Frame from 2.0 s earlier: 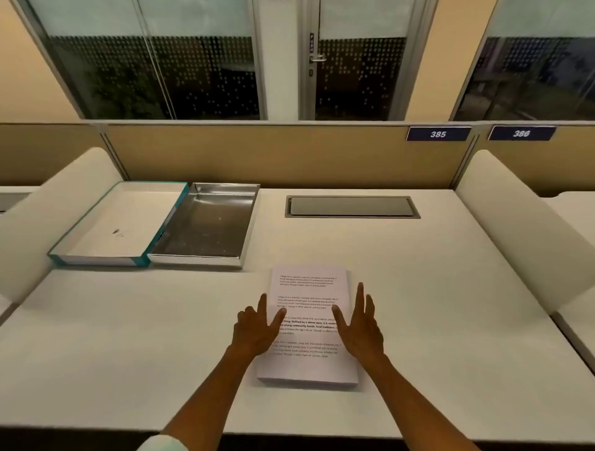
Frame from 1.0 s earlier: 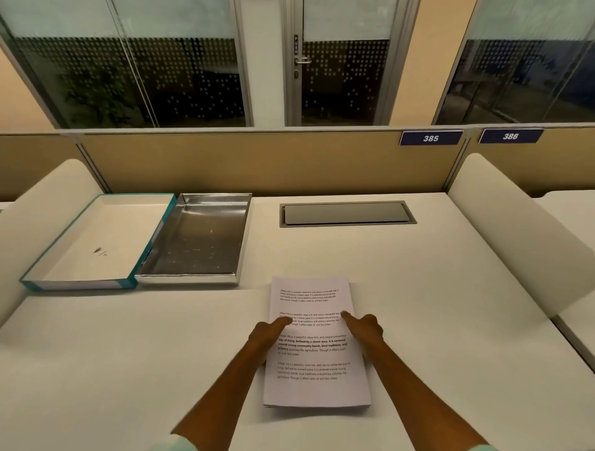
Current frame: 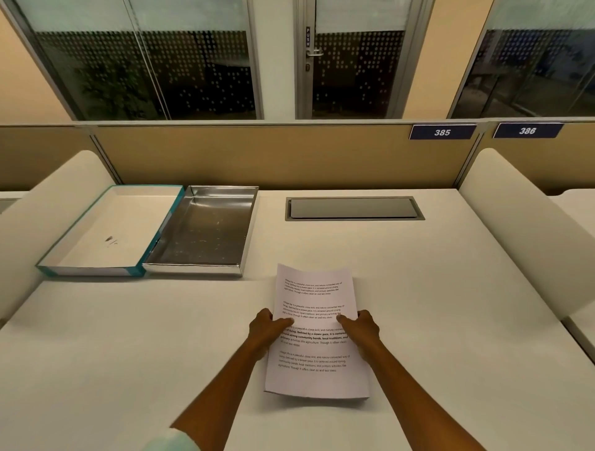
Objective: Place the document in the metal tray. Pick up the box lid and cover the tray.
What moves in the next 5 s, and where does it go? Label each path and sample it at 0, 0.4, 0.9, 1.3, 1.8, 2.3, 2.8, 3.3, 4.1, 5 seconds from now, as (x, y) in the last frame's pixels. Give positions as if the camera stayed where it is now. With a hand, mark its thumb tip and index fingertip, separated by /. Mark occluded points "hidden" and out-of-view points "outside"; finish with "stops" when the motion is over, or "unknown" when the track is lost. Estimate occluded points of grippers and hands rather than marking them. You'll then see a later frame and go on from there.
stack of printed white paper: (316, 328) (314, 329) (302, 309) (257, 255) (205, 231) (204, 222) (209, 224) (206, 223) stops
left hand: (293, 318)/(280, 320) (288, 330)/(274, 330) (272, 306)/(262, 308) (225, 253)/(218, 256) (179, 225)/(168, 227) (180, 216)/(175, 220) (186, 219)/(183, 221) (194, 244)/(188, 219) (176, 247)/(174, 238) (165, 222)/(158, 209)
right hand: (338, 316)/(351, 316) (349, 325)/(350, 327) (335, 297)/(335, 299) (289, 246)/(294, 247) (233, 221)/(240, 224) (227, 213)/(236, 217) (230, 216)/(234, 220) (210, 241)/(233, 222) (227, 232)/(226, 240) (192, 245)/(207, 222)

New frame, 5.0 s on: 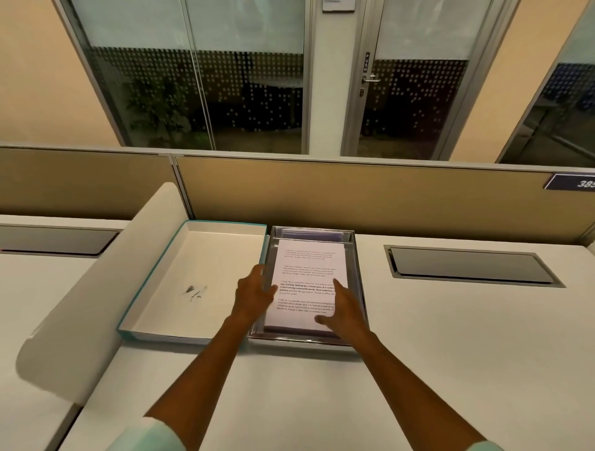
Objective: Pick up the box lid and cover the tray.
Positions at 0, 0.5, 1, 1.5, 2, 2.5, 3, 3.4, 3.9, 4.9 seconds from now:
teal and white box lid: (203, 279) (203, 279) (205, 281) (204, 276) (218, 242) (291, 236) (306, 266) (307, 280) stops
left hand: (278, 286)/(266, 266) (175, 319)/(169, 319) (157, 341)/(160, 346) (190, 324)/(184, 327) (223, 300)/(195, 290) (269, 306)/(251, 284) (302, 353)/(289, 318) (260, 334)/(248, 329) (262, 332)/(251, 323) (259, 316)/(249, 310)
right hand: (310, 317)/(324, 284) (238, 334)/(245, 300) (236, 332)/(234, 336) (228, 338)/(229, 332) (254, 235)/(252, 240) (314, 211)/(314, 215) (347, 277)/(358, 279) (360, 294)/(371, 289) (361, 311)/(372, 300) (357, 311)/(369, 310)

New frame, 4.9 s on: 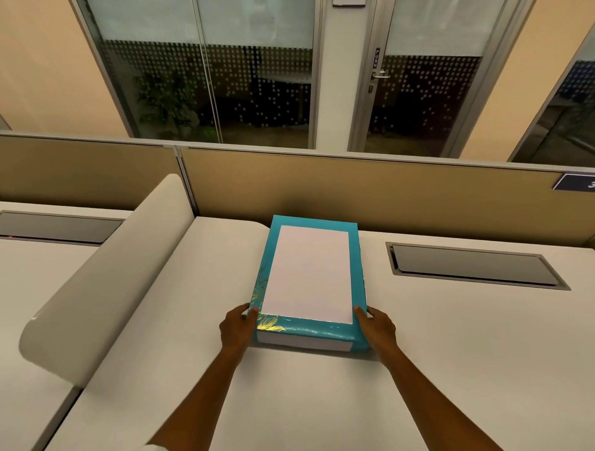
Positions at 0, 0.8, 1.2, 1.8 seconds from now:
left hand: (257, 307)/(248, 301) (299, 299)/(283, 277) (297, 302)/(283, 280) (296, 268)/(282, 247)
right hand: (355, 305)/(367, 306) (323, 300)/(342, 280) (322, 300)/(341, 281) (326, 266)/(347, 249)

